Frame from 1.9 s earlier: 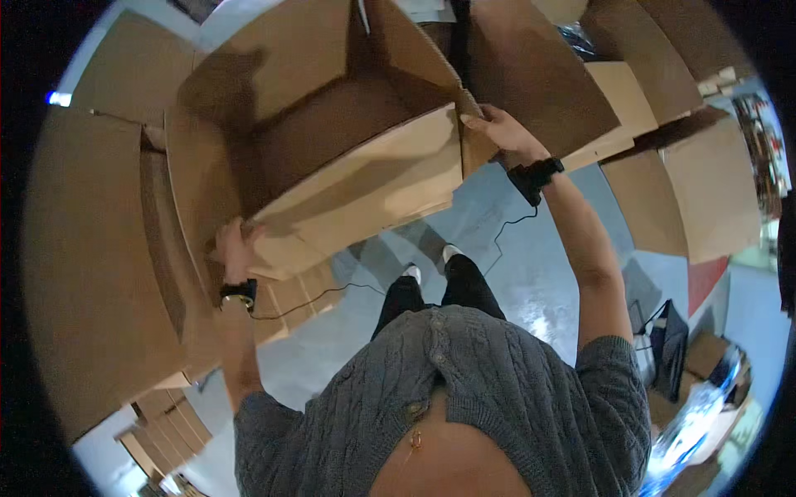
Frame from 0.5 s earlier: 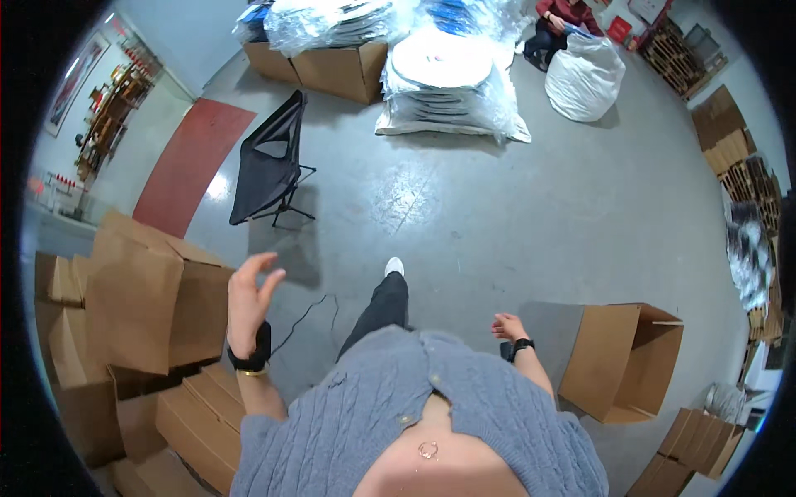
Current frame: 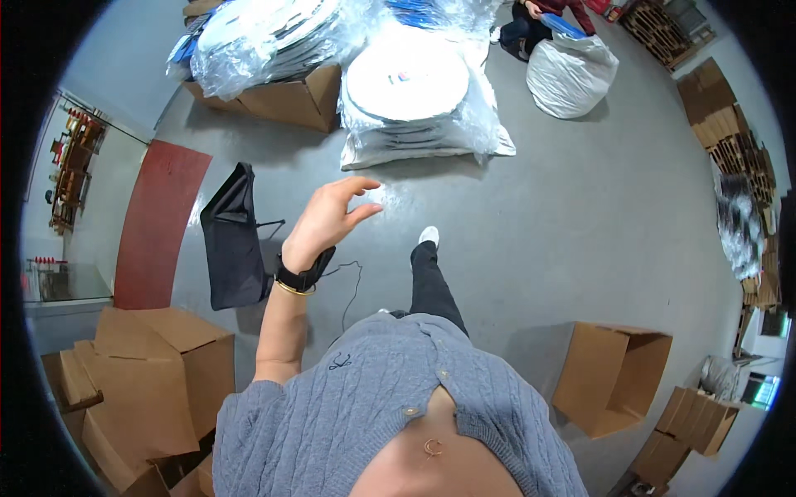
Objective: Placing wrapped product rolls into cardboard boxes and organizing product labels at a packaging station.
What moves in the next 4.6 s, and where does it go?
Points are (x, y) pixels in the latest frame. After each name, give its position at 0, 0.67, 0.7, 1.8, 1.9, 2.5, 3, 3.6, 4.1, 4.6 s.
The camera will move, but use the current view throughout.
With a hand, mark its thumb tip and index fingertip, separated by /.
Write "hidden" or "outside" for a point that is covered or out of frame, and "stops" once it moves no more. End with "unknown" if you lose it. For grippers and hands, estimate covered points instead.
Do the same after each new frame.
bundle of plastic-wrapped silver round packs: (407, 77) (407, 77) (407, 77) (399, 85) (401, 77) (402, 119) (399, 71) (399, 76) (396, 66) (389, 65)
left hand: (375, 207)/(373, 186) (379, 128)/(378, 132) (381, 127)/(380, 130) (414, 130)/(417, 142) (414, 129)/(419, 141) (387, 196)/(400, 199) (400, 151)/(405, 154) (398, 133)/(405, 138) (376, 125)/(383, 131) (385, 117)/(381, 123)
right hand: (504, 392)/(501, 398) (516, 90)/(516, 94) (509, 87)/(509, 90) (411, 55)/(409, 42) (411, 46)/(413, 41) (445, 53)/(433, 56) (417, 41)/(413, 39) (413, 45)/(416, 46) (439, 33)/(442, 35) (431, 27)/(431, 27)

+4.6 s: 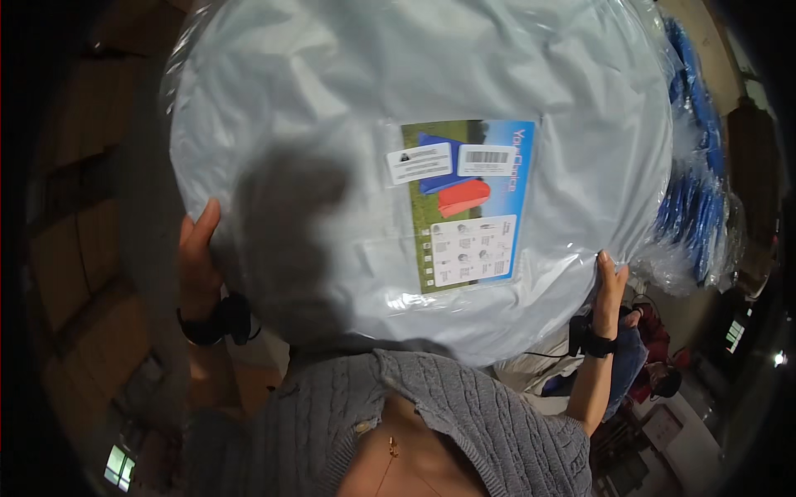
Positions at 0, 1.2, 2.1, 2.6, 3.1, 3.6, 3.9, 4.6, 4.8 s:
bundle of plastic-wrapped silver round packs: (420, 168) (322, 197) (319, 324) (314, 389) (228, 277) (223, 255) (242, 231) (256, 225) (256, 217)
left hand: (218, 212)/(225, 193) (302, 360)/(287, 344) (372, 399)/(348, 401) (258, 486)/(255, 464) (201, 359)/(197, 358) (209, 317)/(206, 315) (216, 289)/(214, 294) (349, 279)/(351, 274) (322, 288)/(327, 285)
right hand: (603, 255)/(602, 250) (531, 80)/(522, 69) (382, 71)/(354, 45) (341, 56)/(299, 28) (250, 80)/(257, 81) (229, 130)/(244, 128) (271, 140)/(280, 129) (346, 227)/(349, 221) (362, 196)/(365, 189)

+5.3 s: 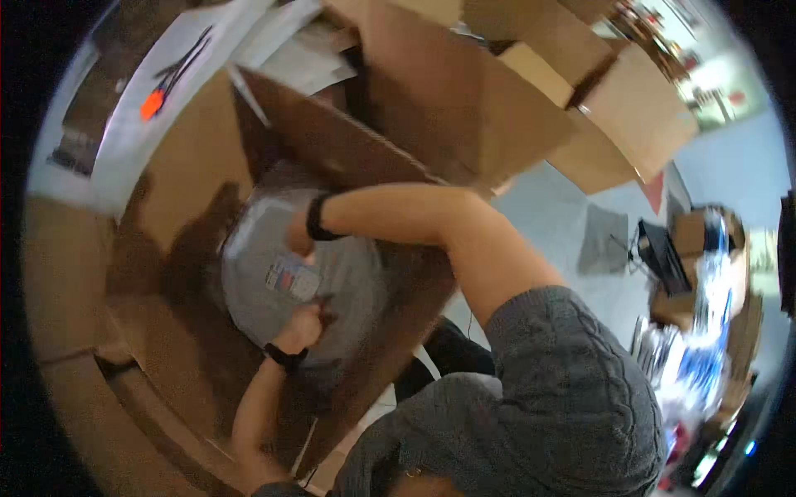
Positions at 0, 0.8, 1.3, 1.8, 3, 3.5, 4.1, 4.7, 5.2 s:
black folding camping chair: (659, 255) (659, 255) (659, 255) (659, 255) (648, 227) (588, 188) (626, 197) hidden hidden
left hand: (334, 323)/(334, 304) outside unknown
right hand: (307, 258)/(303, 247) (633, 455)/(630, 454) unknown

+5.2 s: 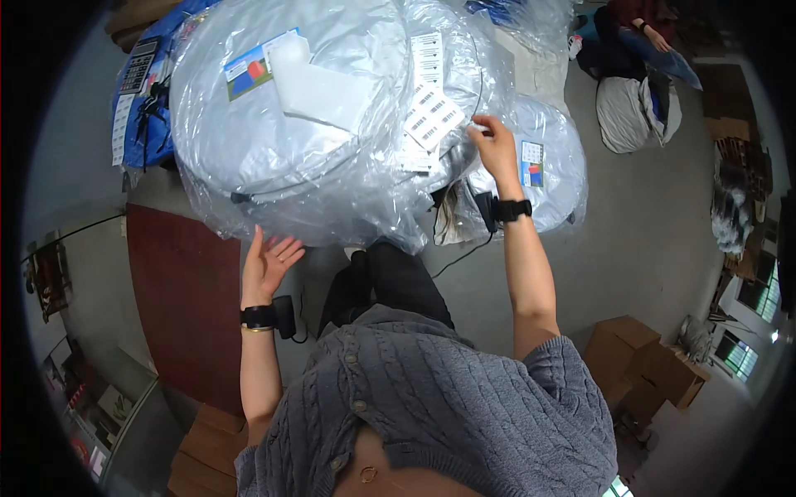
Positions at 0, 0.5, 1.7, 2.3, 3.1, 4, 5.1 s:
plastic-wrapped silver round pack: (292, 106) (291, 104) (274, 101) (272, 78) stops
long strip of barcode labels: (430, 118) (426, 119) (467, 116) (450, 120) (423, 116) (329, 116) (337, 160)
left hand: (256, 228)/(279, 234) (248, 177)/(262, 185) (216, 186)/(230, 191) (404, 138)/(420, 145) (385, 91)/(401, 69) (285, 110)/(344, 48) (266, 83)/(371, 75)
right hand: (470, 128)/(475, 120) (438, 127)/(453, 123) (534, 144)/(536, 141) (488, 184)/(478, 177) (478, 196)/(471, 178) (437, 226)/(425, 213) (460, 239)/(444, 176)

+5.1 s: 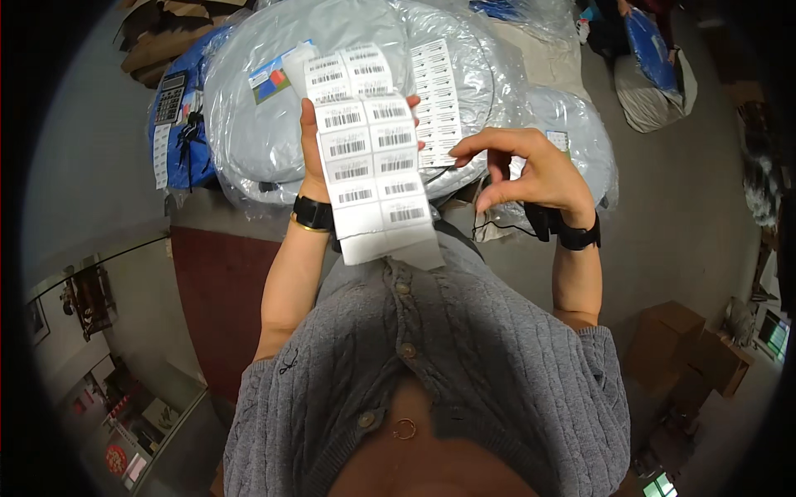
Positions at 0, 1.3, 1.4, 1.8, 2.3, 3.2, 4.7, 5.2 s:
long strip of barcode labels: (369, 155) (392, 124) (412, 109) (455, 100) (458, 104) (358, 134) (359, 91) (373, 105)
left hand: (303, 98)/(390, 83) (371, 95)/(420, 90) (406, 108)/(429, 94) (455, 155)/(440, 87) (430, 147)/(411, 88) (355, 156)/(358, 144) (307, 179)/(313, 166) (325, 110)/(316, 80)
right hand: (478, 210)/(459, 159) (464, 68)/(471, 48) (460, 72)/(462, 56) (481, 81)/(455, 59) (480, 97)/(460, 82) (407, 179)/(405, 147) (546, 87)/(548, 87) (529, 74)/(534, 74)

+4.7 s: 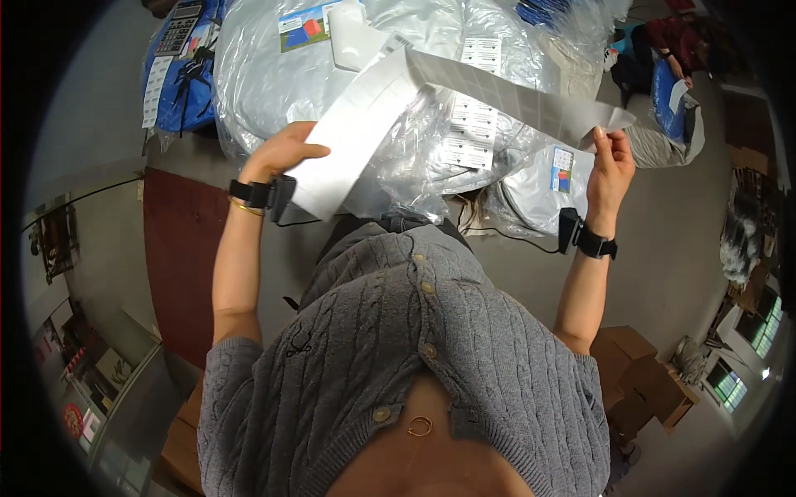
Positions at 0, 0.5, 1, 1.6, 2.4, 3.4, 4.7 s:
long strip of barcode labels: (417, 72) (425, 91) (406, 121) (373, 129) (367, 200) (371, 200) (345, 92)
left hand: (325, 150)/(333, 136) (363, 79)/(361, 44) (370, 97)/(371, 88) (335, 162)/(380, 122) (394, 171)/(384, 175) (386, 163)/(373, 164) (316, 0)/(333, 15)
right hand: (600, 131)/(602, 131) (590, 115)/(593, 115) (566, 187)/(554, 164) (421, 116)/(415, 116) (401, 177)/(407, 186) (408, 189)/(419, 188) (517, 185)/(505, 183)

